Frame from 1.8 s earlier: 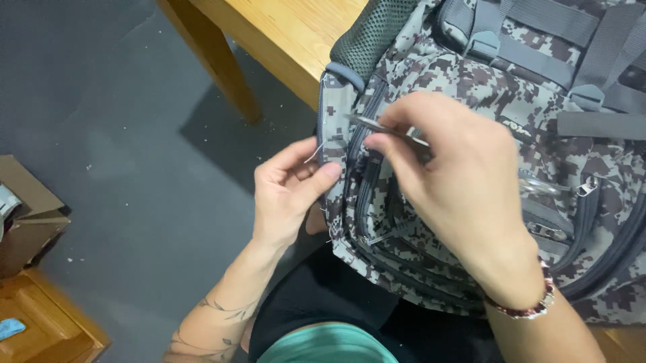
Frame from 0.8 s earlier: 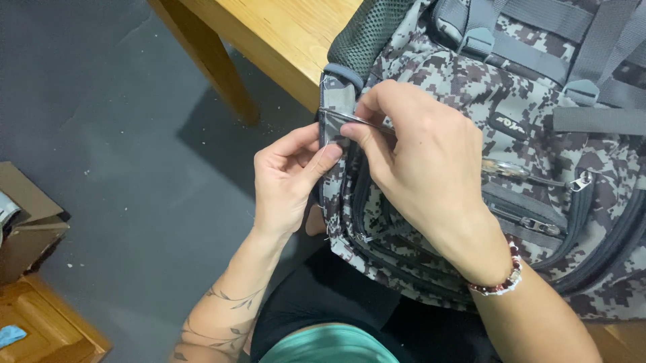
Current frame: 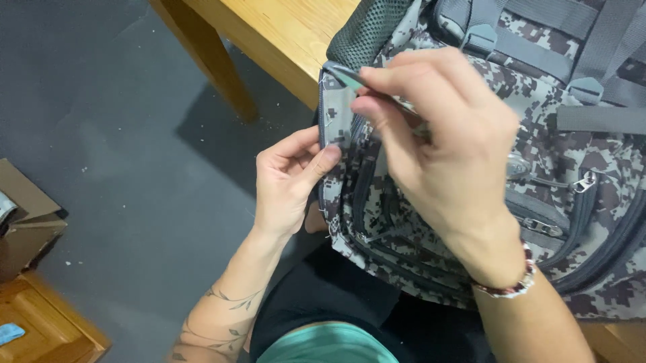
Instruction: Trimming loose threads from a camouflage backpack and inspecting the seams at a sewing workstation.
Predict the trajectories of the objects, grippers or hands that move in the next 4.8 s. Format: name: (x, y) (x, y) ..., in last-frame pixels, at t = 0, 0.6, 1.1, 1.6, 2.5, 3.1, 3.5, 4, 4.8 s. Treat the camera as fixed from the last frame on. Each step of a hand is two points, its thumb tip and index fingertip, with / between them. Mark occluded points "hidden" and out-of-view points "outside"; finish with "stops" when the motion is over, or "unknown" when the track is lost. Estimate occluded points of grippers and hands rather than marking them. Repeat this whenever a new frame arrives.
metal thread snips: (386, 97) (390, 143) (389, 140) (389, 141) (393, 147) (390, 142) (384, 135) (377, 132) (408, 129)
left hand: (336, 152)/(333, 126) (331, 140)/(317, 107) (341, 143)/(323, 117) (346, 143)/(325, 119) (348, 145)/(327, 120) (348, 145)/(326, 115) (349, 144)/(326, 120) (350, 145)/(323, 126) (323, 126)/(323, 125)
right hand: (358, 93)/(366, 78) (357, 150)/(376, 144) (362, 145)/(379, 141) (363, 138)/(381, 135) (371, 143)/(386, 139) (364, 130)/(382, 133) (363, 129)/(376, 129) (367, 125)/(377, 131) (379, 120)/(395, 122)

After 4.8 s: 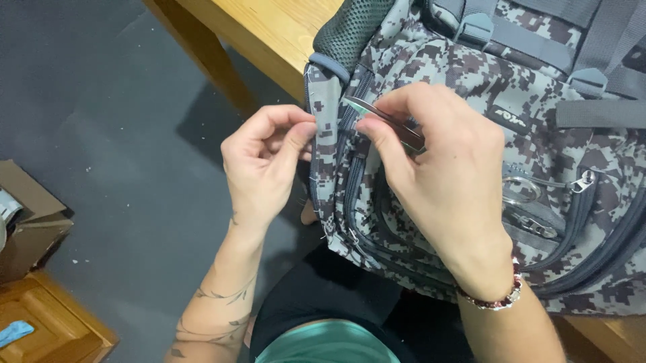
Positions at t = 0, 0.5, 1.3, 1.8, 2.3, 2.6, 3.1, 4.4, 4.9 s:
metal thread snips: (398, 126) (396, 129) (397, 126) (398, 119) (388, 119) (363, 122) (368, 94) (363, 99) (337, 129)
left hand: (311, 122)/(311, 121) (275, 98)/(285, 116) (287, 135)/(291, 144) (290, 146)/(294, 149) (300, 143)/(299, 145) (306, 144)/(305, 145) (310, 145)/(318, 157) (332, 125)/(317, 72) (324, 129)/(308, 76)
right hand: (367, 117)/(383, 119) (365, 121)/(381, 124) (366, 118)/(383, 120) (369, 111)/(388, 110) (358, 117)/(377, 112) (322, 124)/(356, 119) (329, 112)/(352, 102) (341, 98)/(341, 104) (307, 134)/(306, 132)

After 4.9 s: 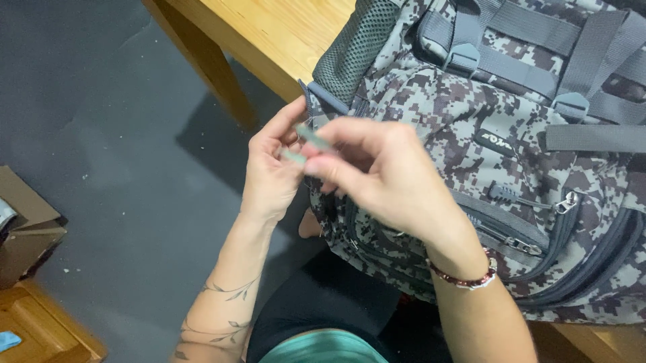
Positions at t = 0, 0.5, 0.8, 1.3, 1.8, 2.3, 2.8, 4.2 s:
metal thread snips: (333, 155) (367, 123) (366, 128) (365, 128) (366, 129) (365, 129) (330, 127) (318, 121)
left hand: (323, 150)/(307, 100) (294, 120)/(290, 96) (273, 89)/(287, 98) (301, 102)/(299, 110) (284, 65)/(287, 85) (277, 90)/(277, 110) (272, 87)/(289, 108) (284, 102)/(298, 116)
right hand: (306, 161)/(305, 158) (347, 127)/(347, 130) (344, 129)/(346, 133) (344, 131)/(346, 135) (343, 131)/(346, 138) (346, 133)/(348, 129) (316, 136)/(324, 110) (323, 113)/(317, 115)

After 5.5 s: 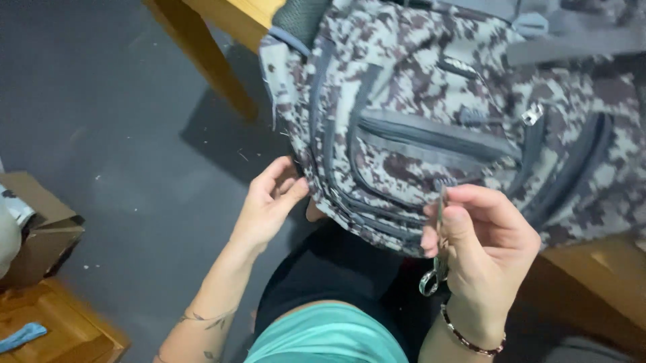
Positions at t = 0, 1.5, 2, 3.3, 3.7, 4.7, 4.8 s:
gray camouflage backpack: (454, 76) (467, 102) (474, 102) (492, 114) (496, 115) (491, 109) (488, 109)
metal thread snips: (441, 240) (542, 321) (537, 314) (571, 331) (580, 336) (574, 306) (573, 303)
left hand: (303, 180)/(301, 167) (478, 275)/(474, 240) (472, 283)/(480, 258) (517, 291)/(532, 271) (517, 294)/(532, 273) (522, 285)/(528, 253) (531, 284)/(527, 241)
right hand: (448, 205)/(447, 197) (523, 297)/(535, 300) (514, 294)/(529, 294) (546, 305)/(562, 304) (548, 304)/(567, 306) (556, 305)/(589, 290) (553, 299)/(590, 290)

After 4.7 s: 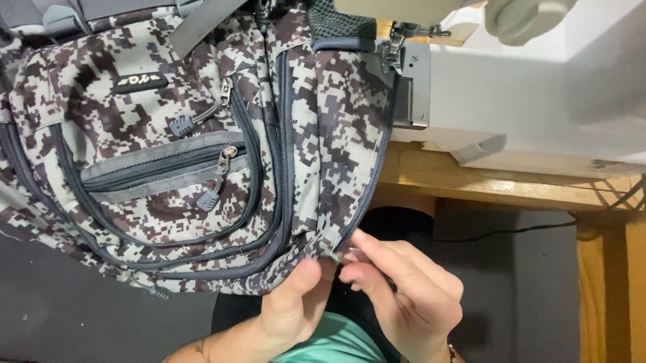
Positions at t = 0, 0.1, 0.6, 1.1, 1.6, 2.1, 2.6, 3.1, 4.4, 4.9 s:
metal thread snips: (355, 259) (357, 255) (362, 255) (376, 272) (377, 267) (356, 247) (385, 245) (392, 252) (409, 243) (404, 236)
left hand: (310, 264)/(334, 215) (318, 258)/(326, 204) (326, 268)/(319, 219) (314, 277)/(330, 276) (323, 297)/(321, 290) (323, 297)/(323, 295) (301, 313)/(304, 315) (361, 301)/(356, 252) (342, 233)/(371, 215) (339, 230)/(368, 219)
right hand: (345, 266)/(359, 236) (346, 259)/(360, 236) (350, 253)/(358, 230) (346, 248)/(359, 234) (344, 247)/(372, 219) (353, 239)/(357, 218) (365, 236)/(370, 195) (381, 232)/(387, 209) (376, 235)/(388, 231) (375, 227)/(382, 223)

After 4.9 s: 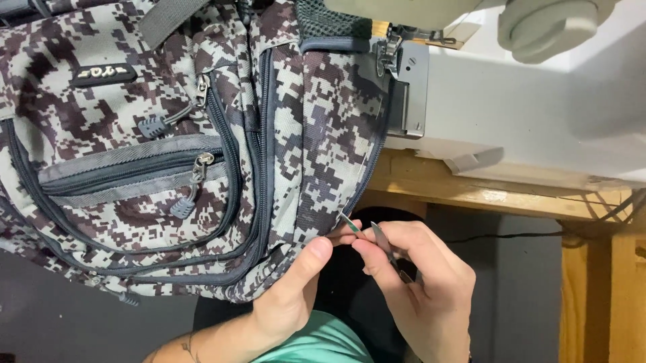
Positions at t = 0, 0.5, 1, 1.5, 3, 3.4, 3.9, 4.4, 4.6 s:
metal thread snips: (390, 254) (418, 243) (402, 250) (396, 245) (372, 215) (367, 225) (383, 225) (397, 214) (406, 205)
left hand: (323, 242)/(354, 229) (317, 233)/(349, 214) (310, 231)/(350, 214) (312, 229)/(345, 202) (351, 314)/(361, 298) (335, 237)/(315, 219) (325, 232)/(326, 228) (360, 257)/(331, 221) (363, 212)/(326, 158)
right hand: (360, 243)/(368, 240) (389, 235)/(407, 235) (372, 235)/(382, 233) (368, 233)/(380, 231) (384, 220)/(378, 195) (383, 229)/(369, 203) (353, 216)/(354, 214) (398, 212)/(371, 189) (399, 203)/(389, 195)

